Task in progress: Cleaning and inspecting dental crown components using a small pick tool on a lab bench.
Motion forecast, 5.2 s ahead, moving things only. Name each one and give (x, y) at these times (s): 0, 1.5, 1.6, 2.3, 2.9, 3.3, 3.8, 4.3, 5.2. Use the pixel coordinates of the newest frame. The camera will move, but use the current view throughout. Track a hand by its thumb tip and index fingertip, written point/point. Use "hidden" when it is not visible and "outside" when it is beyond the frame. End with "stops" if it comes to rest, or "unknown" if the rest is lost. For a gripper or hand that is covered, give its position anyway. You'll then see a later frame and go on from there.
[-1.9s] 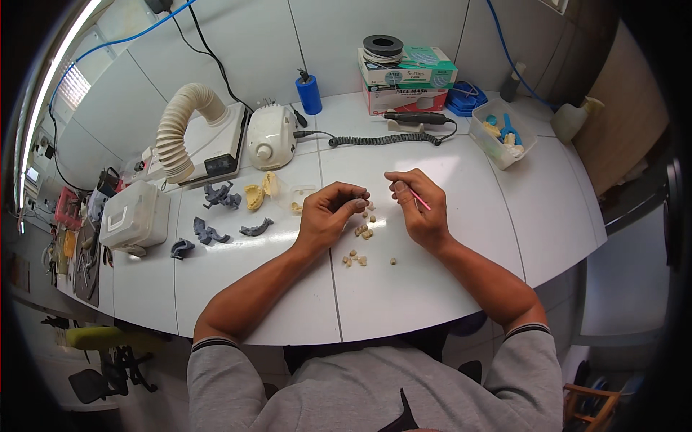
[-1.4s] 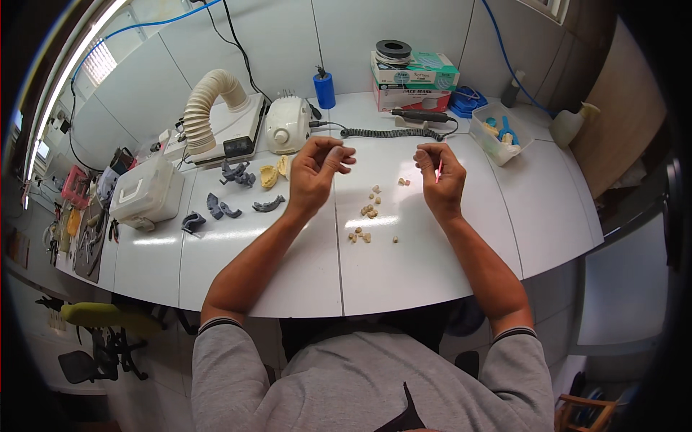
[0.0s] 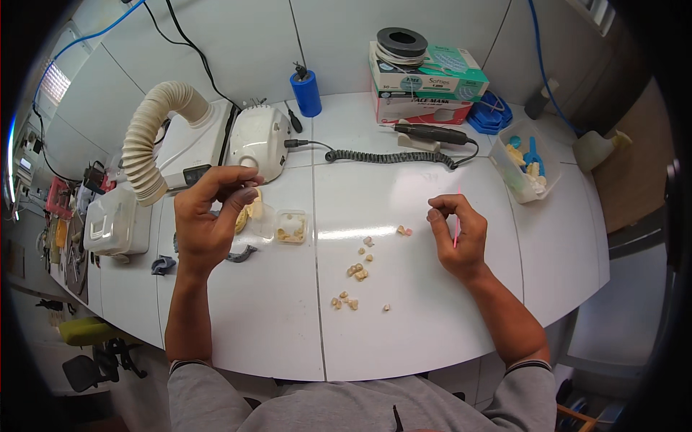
pink pick tool: (456, 227) (453, 225) (453, 225) (456, 224) (444, 241) (411, 234) (405, 232) (403, 231) (396, 235)
ivory multi-tooth dental crown piece: (355, 269) (355, 269) (355, 269) (354, 266) (369, 229) (358, 223) (364, 226) stops
left hand: (245, 187)/(252, 170) (344, 283)/(356, 263) (345, 284)/(358, 263) (349, 279)/(356, 261) (367, 243)/(370, 226) (362, 234)/(363, 216) (368, 241)/(365, 221) stops
right hand: (432, 211)/(434, 203) (428, 218)/(427, 209) (427, 218)/(427, 209) (437, 212)/(429, 203) (442, 228)/(411, 231) (394, 229)/(389, 224) (401, 232)/(386, 226) (395, 231)/(382, 227) (389, 236)/(387, 230)

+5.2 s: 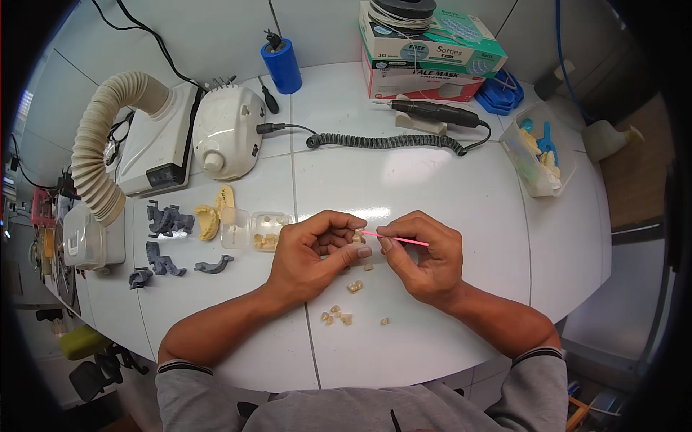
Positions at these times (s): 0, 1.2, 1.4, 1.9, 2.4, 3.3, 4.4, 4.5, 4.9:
pink pick tool: (395, 239) (397, 234) (395, 236) (389, 235) (380, 243) (389, 230) (404, 253) (404, 254) (396, 253)
ivory multi-tooth dental crown piece: (358, 235) (345, 224) (346, 223) (357, 235) (359, 247) stops
left hand: (360, 250)/(358, 224) (348, 233)/(351, 213) (348, 230)/(351, 213) (354, 243)/(355, 227) (359, 259)/(363, 240) (360, 257)/(359, 234) (363, 248)/(352, 241) stops
right hand: (386, 239)/(383, 233) (398, 238)/(394, 231) (398, 238)/(390, 231) (387, 238)/(388, 234) (387, 244)/(383, 241) (398, 234)/(389, 226) (384, 251)/(379, 238) stops

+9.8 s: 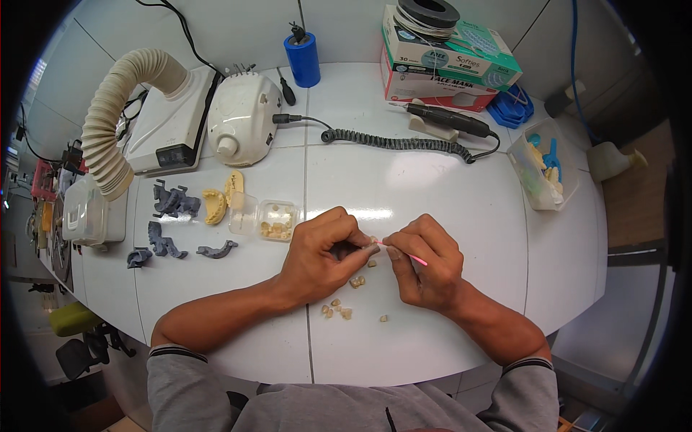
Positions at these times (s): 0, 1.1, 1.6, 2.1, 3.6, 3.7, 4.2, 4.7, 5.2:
pink pick tool: (402, 253) (421, 213) (444, 181) (458, 183) (427, 268) (426, 265) (418, 260) (416, 267) (415, 273)
ivory multi-tooth dental crown piece: (372, 242) (376, 211) (345, 183) (340, 216) (364, 253) (367, 257) (373, 266) (374, 269) (375, 273)
left hand: (370, 247)/(359, 245) (372, 220)/(367, 217) (350, 193)/(358, 173) (337, 224)/(350, 203) (357, 262)/(363, 242) (361, 266)/(363, 247) (360, 277)/(364, 262) (362, 280)/(362, 267) (362, 283)/(361, 272)
right hand: (393, 247)/(391, 242) (409, 211)/(409, 212) (430, 181)/(422, 166) (464, 172)/(445, 184) (404, 267)/(400, 260) (402, 267)/(398, 262) (401, 266)/(399, 257) (394, 267)/(393, 261) (400, 267)/(393, 269)

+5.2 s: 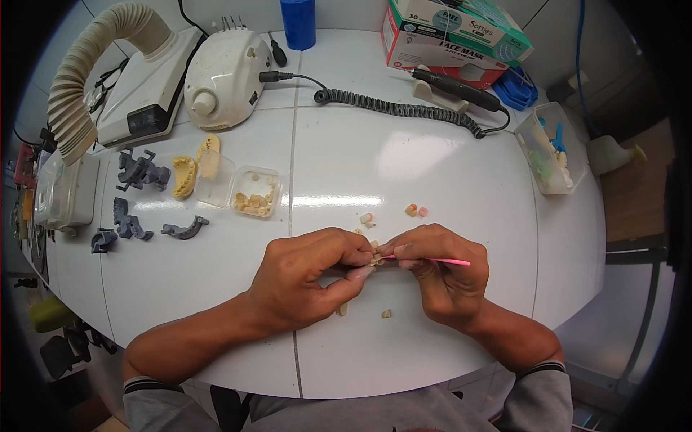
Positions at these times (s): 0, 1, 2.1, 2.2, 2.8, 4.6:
pink pick tool: (426, 259) (426, 265) (429, 263) (429, 262) (428, 262) (425, 275)

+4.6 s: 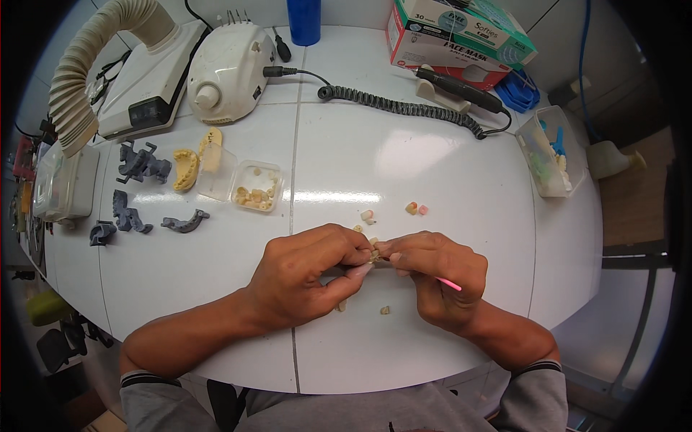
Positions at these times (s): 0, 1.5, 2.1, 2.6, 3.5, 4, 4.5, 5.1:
pink pick tool: (424, 273) (425, 269) (455, 227) (428, 251) (425, 253) (417, 258) (416, 255) (424, 258)
ivory multi-tooth dental crown piece: hidden (375, 257) (366, 244) (382, 256) (381, 269) stops
right hand: (406, 259)/(394, 257) (410, 259)/(395, 255) (438, 222)/(428, 213) (397, 259)/(387, 244) (388, 268)/(380, 261) (382, 277)/(377, 270) (384, 264)/(379, 266) (388, 263)/(381, 260)

